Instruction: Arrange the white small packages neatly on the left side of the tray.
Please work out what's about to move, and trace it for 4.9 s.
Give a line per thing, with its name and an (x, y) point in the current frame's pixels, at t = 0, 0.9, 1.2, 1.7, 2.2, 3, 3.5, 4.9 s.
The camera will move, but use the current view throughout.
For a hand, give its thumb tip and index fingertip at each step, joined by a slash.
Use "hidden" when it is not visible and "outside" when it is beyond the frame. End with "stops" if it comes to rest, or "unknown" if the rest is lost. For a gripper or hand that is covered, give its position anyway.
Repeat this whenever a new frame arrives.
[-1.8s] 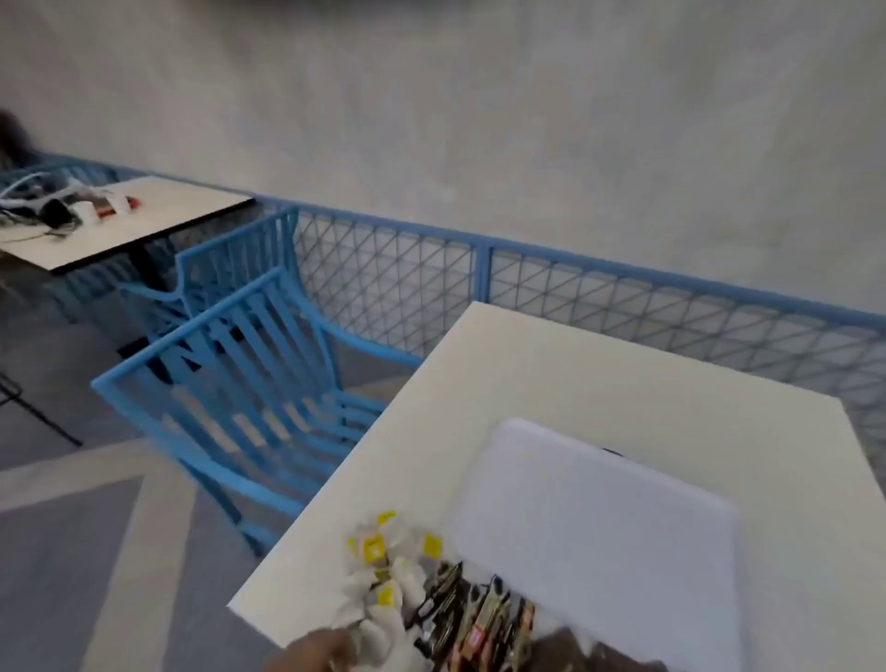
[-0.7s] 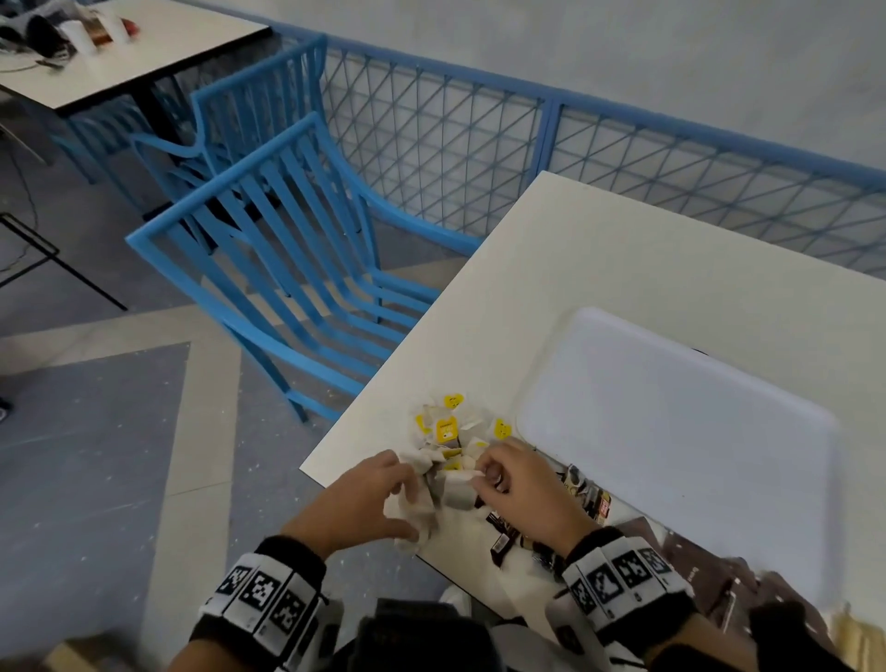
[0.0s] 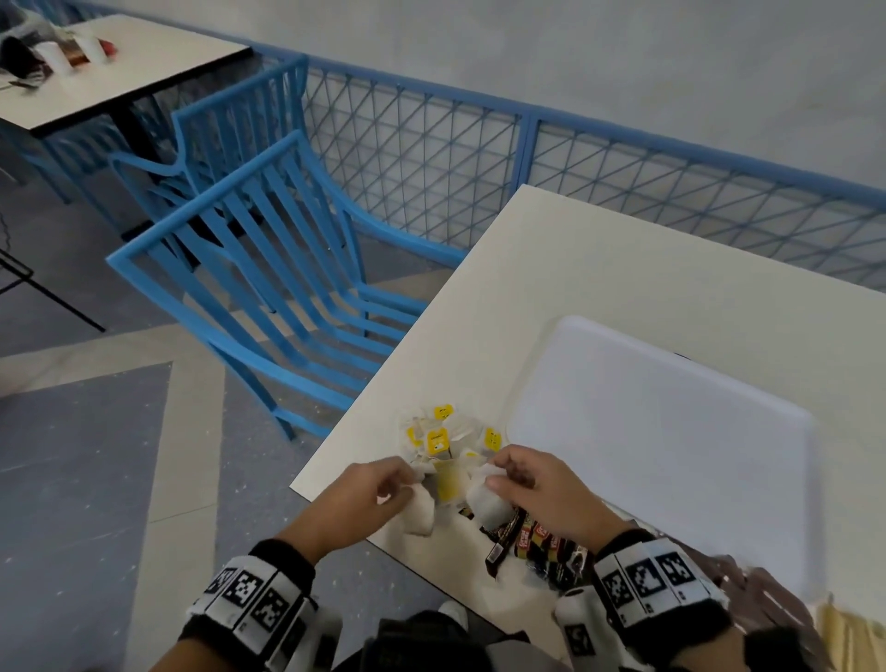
bunch of white tea bags: (417, 507) (401, 449) (405, 449) (418, 445) (425, 435) (345, 465) (328, 477) (501, 431)
white tea bag with yellow tag: (447, 484) (447, 484) (447, 484) (447, 484) (447, 484) (436, 507) (415, 549) (524, 469)
left hand: (410, 491)/(416, 486) (412, 453)/(417, 435) (412, 451)/(419, 433) (418, 436)/(429, 435) (451, 445)/(445, 424) (360, 463)/(359, 442) (346, 470)/(347, 457) (526, 432)/(536, 429)
right hand: (485, 479)/(481, 471) (456, 449)/(468, 426) (459, 475)/(467, 461) (477, 456)/(477, 448) (432, 440)/(435, 428) (436, 501)/(440, 500) (416, 525)/(396, 510) (541, 450)/(548, 443)

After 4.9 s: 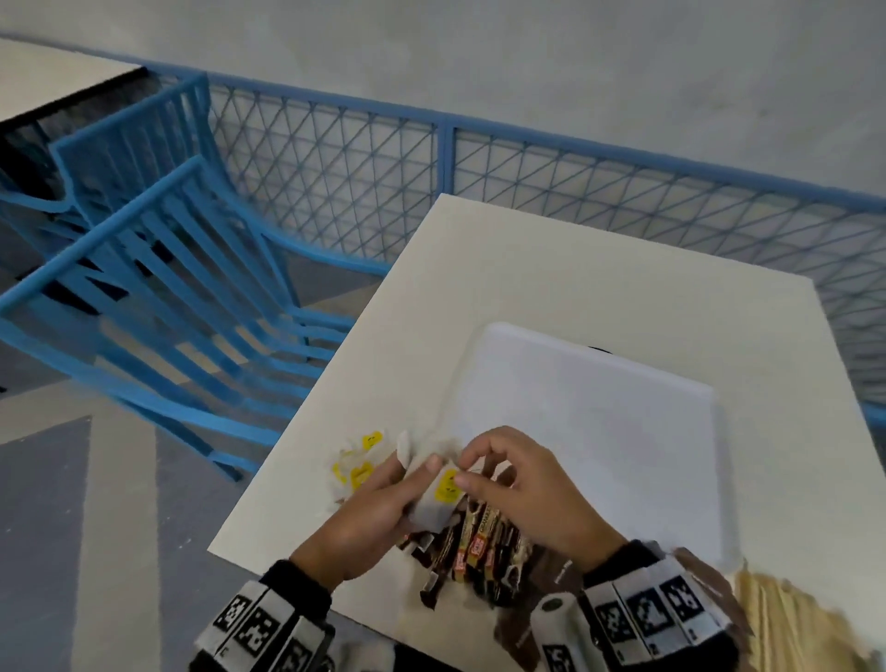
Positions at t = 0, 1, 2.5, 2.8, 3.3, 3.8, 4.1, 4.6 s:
bunch of white tea bags: (415, 461) (425, 367) (439, 342) (445, 332) stops
white tea bag with yellow tag: (439, 499) (516, 360) (499, 311) (506, 297) stops
plain white tea bag: hidden hidden hidden (475, 324) (510, 318) (528, 322) stops
left hand: (437, 460)/(454, 451) (441, 367)/(441, 364) (450, 342)/(455, 336) (464, 332)/(468, 327) (472, 341)/(466, 335) (469, 341)/(465, 336) (471, 341)/(464, 337) (473, 334)/(469, 332)
right hand: (453, 477)/(460, 468) (517, 353)/(517, 342) (495, 309)/(501, 306) (463, 365)/(473, 340) (511, 336)/(507, 330) (526, 331)/(546, 319) (527, 330)/(545, 311) (532, 324)/(542, 317)

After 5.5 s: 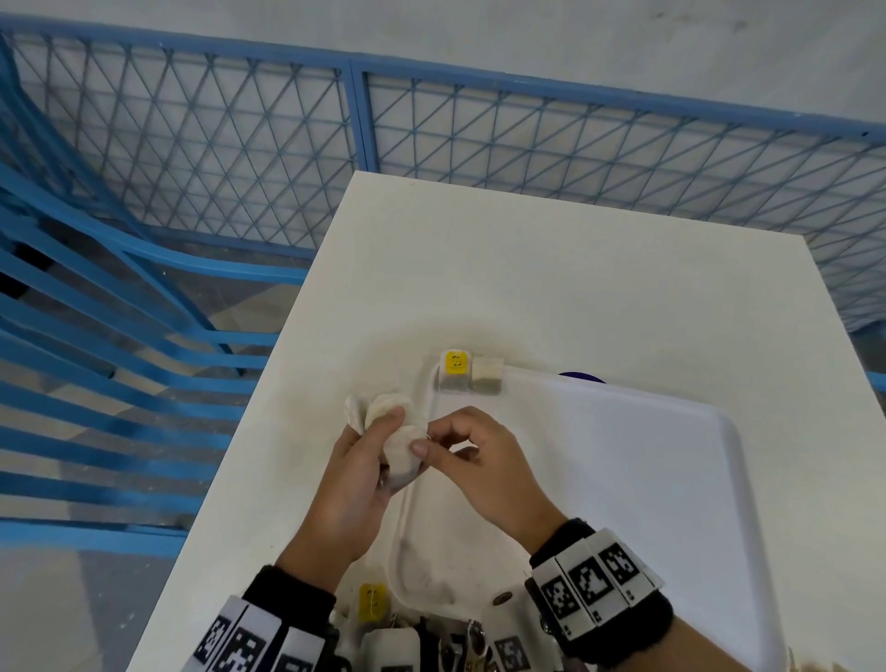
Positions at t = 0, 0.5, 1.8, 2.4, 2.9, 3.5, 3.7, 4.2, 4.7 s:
bunch of white tea bags: (388, 432) (368, 424) (348, 437) (366, 425) (364, 425) (347, 426) (333, 432) (351, 432) (375, 432)
plain white tea bag: (406, 450) (383, 469) (445, 380) stops
plain white tea bag: hidden hidden hidden (398, 434) (433, 425) (505, 384) (486, 387) stops
left hand: (400, 406)/(413, 398) (375, 405)/(395, 400) (355, 414)/(364, 405) (389, 416)/(397, 400) (388, 421)/(391, 401) (372, 424)/(374, 411) (354, 426)/(356, 415) (374, 428)/(379, 412) (403, 434)/(400, 411)
right hand: (413, 446)/(425, 445) (393, 471)/(399, 462) (453, 381)/(477, 363) (389, 444)/(408, 415) (429, 428)/(438, 429) (509, 387)/(512, 391) (487, 390)/(503, 388) (485, 386)/(504, 373) (446, 394)/(451, 399)

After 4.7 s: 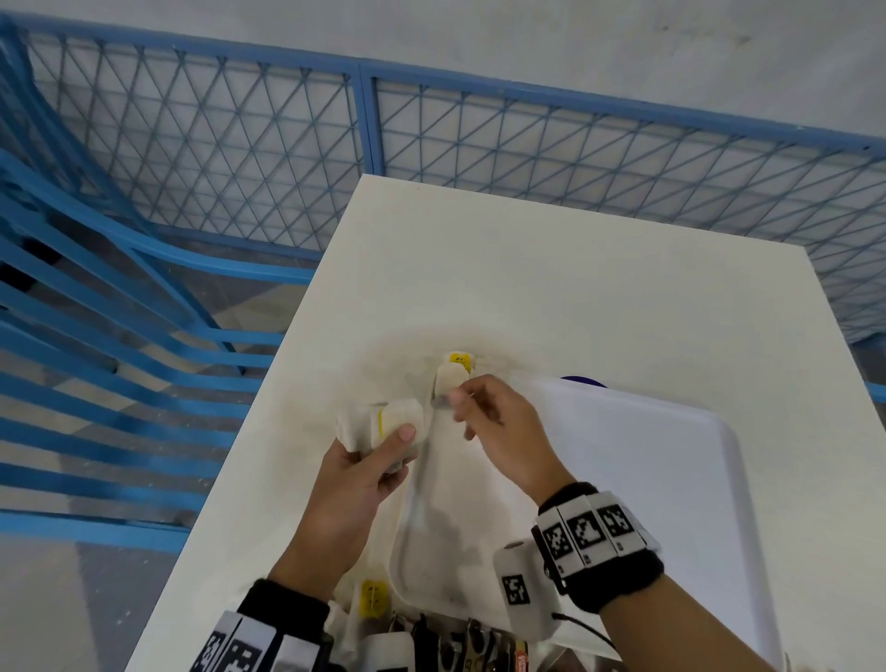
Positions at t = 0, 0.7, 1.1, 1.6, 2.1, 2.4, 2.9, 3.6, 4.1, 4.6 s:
bunch of white tea bags: (381, 430) (367, 440) (338, 455) (339, 457) (364, 455) (366, 455) (378, 462) (370, 465) (391, 455) (399, 465)
plain white tea bag: (401, 420) (435, 428) (459, 415) (451, 397) stops
white tea bag with yellow tag: hidden (394, 435) (361, 449) (364, 450) (391, 451) (400, 448) (458, 427) (478, 401) stops
plain white tea bag: hidden hidden hidden hidden hidden hidden hidden hidden (407, 446) (445, 437)
left hand: (408, 432)/(405, 410) (385, 421)/(396, 409) (353, 432)/(365, 422) (353, 433)/(364, 422) (380, 437)/(389, 431) (386, 433)/(398, 423) (387, 438)/(405, 435) (377, 442)/(395, 435) (393, 453)/(412, 446) (405, 464)/(420, 452)
right hand: (450, 394)/(455, 399) (442, 439)/(446, 438) (455, 440)/(458, 429) (453, 420)/(476, 390) (444, 401)/(455, 404) (400, 465)/(409, 451) (458, 433)/(458, 434) (481, 404)/(499, 388) (461, 398)/(476, 387) (443, 443)/(445, 446)

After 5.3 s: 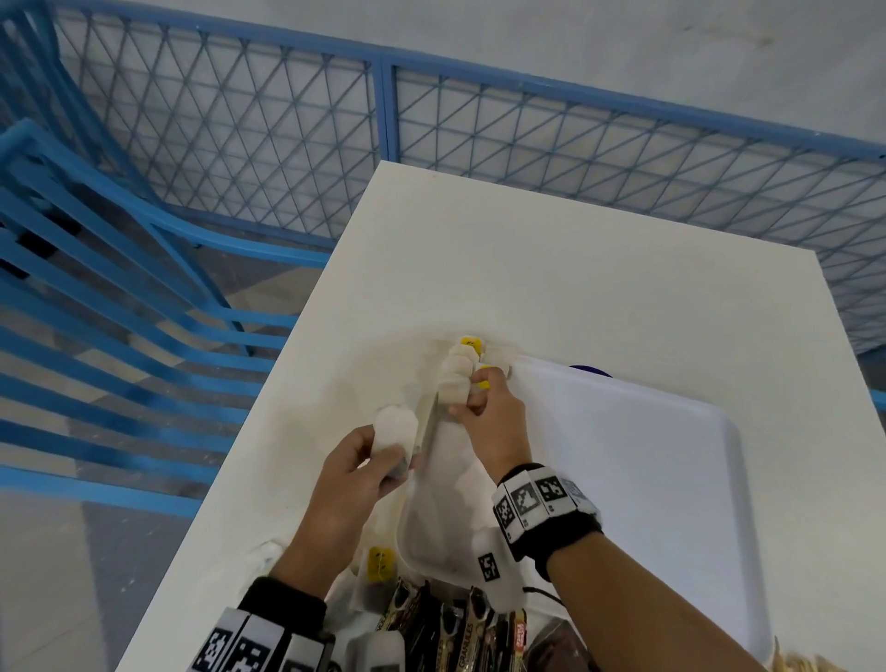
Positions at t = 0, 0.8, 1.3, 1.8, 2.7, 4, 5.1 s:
plain white tea bag: hidden (447, 428) (492, 405) (487, 401) (485, 408) stops
plain white tea bag: (395, 430) (416, 431) (447, 409) (454, 406) (449, 413) stops
small bunch of white tea bags: hidden hidden hidden hidden hidden (326, 611) (315, 636)
left hand: (399, 445)/(403, 431) (418, 438)/(420, 428) (450, 417)/(444, 412) (455, 422)/(439, 408) (297, 576)/(290, 560) (287, 614)/(277, 602) (291, 601)/(292, 583)
right hand: (455, 404)/(469, 380) (443, 443)/(443, 448) (497, 413)/(512, 404) (491, 408)/(510, 389) (406, 549)/(400, 536) outside/(289, 531) (315, 640)/(314, 631)

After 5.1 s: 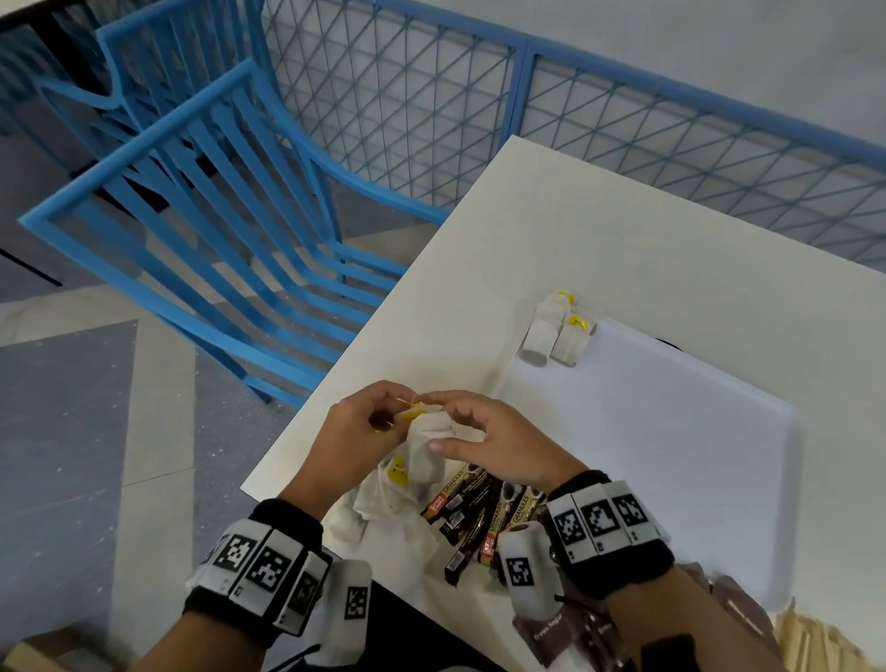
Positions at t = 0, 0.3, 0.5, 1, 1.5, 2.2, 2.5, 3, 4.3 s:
small bunch of white tea bags: (431, 441) (453, 427) (474, 427) (466, 437) (472, 418) (484, 440) (427, 472) (410, 486) (426, 472)
yellow-tagged white tea bags: hidden (389, 435) (384, 432) (392, 413) (427, 412) (411, 401) (342, 467) (369, 506) (365, 445)
left hand: (409, 425)/(419, 404) (403, 398)/(406, 396) (377, 407)/(356, 405) (395, 396)/(385, 388) (422, 375)/(420, 383) (419, 397)/(403, 406) (347, 461)/(336, 467) (373, 494)/(363, 488) (366, 428)/(383, 424)
right hand: (430, 444)/(432, 437) (451, 425)/(455, 416) (474, 418)/(485, 393) (465, 425)/(460, 412) (468, 409)/(464, 392) (480, 430)/(475, 419) (423, 466)/(418, 444) (405, 476)/(411, 451) (418, 479)/(417, 462)

